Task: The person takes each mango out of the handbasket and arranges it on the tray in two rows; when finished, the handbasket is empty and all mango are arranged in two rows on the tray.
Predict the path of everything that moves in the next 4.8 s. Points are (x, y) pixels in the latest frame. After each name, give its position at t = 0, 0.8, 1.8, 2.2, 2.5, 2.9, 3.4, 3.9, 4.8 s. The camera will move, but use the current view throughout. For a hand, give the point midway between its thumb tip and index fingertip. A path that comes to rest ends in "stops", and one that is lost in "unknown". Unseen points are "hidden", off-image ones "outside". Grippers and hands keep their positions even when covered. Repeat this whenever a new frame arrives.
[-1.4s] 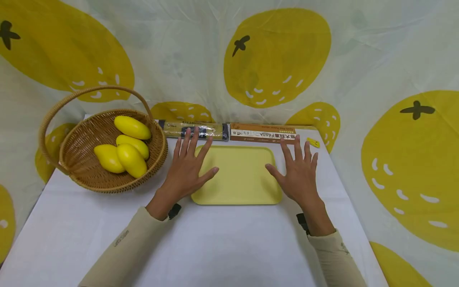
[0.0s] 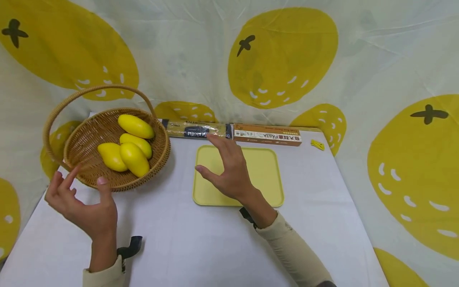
yellow mango: (135, 159) (135, 159) (137, 159) (137, 161) (137, 161) (137, 161) (135, 160) (142, 155) (191, 144)
left hand: (90, 173) (98, 174) (108, 180) stops
right hand: (205, 152) (160, 157) (132, 158) (130, 155) (132, 155) (130, 155) (128, 155) (136, 148) (188, 135)

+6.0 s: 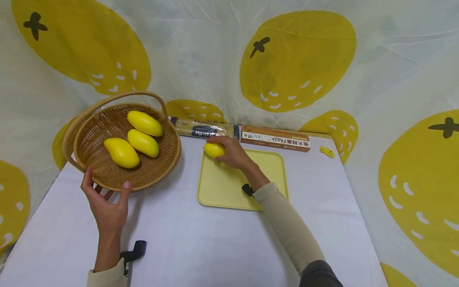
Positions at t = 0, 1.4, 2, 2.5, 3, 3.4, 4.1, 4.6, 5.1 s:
yellow mango: (146, 123) (146, 123) (146, 123) (145, 123) (144, 123) (142, 123) (144, 133) stops
right hand: (215, 151) (174, 140) (146, 139) (139, 135) (140, 127) (140, 123) (146, 130) stops

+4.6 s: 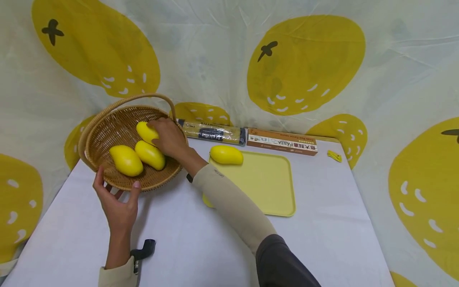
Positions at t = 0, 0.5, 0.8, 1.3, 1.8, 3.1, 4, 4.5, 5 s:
yellow mango: (151, 134) (152, 136) (155, 137) (166, 139) (184, 141) (236, 151) (261, 157) (266, 161) (264, 159)
right hand: (152, 132) (155, 133) (159, 134) (171, 135) (191, 138) (244, 148) (271, 154) stops

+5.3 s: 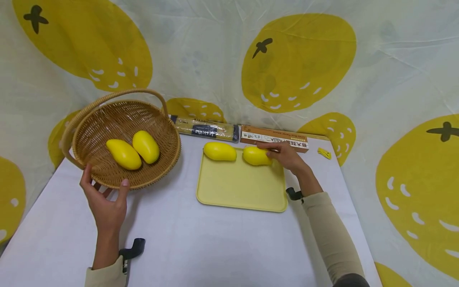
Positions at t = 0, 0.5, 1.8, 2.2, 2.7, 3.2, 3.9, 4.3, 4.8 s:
yellow mango: (124, 155) (124, 155) (124, 155) (124, 155) (124, 155) (124, 155) (124, 153) (122, 154) (121, 164)
right hand: (267, 149) (265, 147) (199, 142) (175, 143) (148, 143) (127, 147) (121, 152) (121, 153) (122, 161)

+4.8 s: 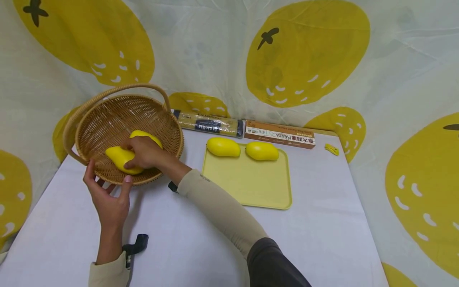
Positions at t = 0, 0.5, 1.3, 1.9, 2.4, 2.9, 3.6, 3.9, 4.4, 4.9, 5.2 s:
yellow mango: (123, 159) (124, 164) (126, 159) (130, 149) (145, 142) (168, 142) (200, 149) (209, 154) (213, 165) (214, 169) (215, 170)
right hand: (124, 157) (122, 163) (127, 158) (132, 148) (148, 142) (173, 143) (204, 148) (213, 153) (216, 163) (216, 169) (216, 170)

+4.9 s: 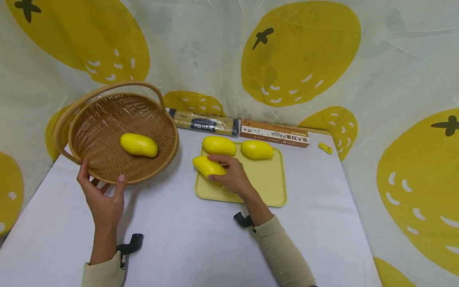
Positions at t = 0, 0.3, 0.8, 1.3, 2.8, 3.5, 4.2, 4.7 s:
yellow mango: (139, 145) (139, 145) (139, 145) (139, 145) (139, 145) (137, 142) (135, 144) (129, 150)
right hand: (212, 168) (212, 169) (214, 167) (198, 153) (129, 141) (132, 144) (136, 144) (130, 150)

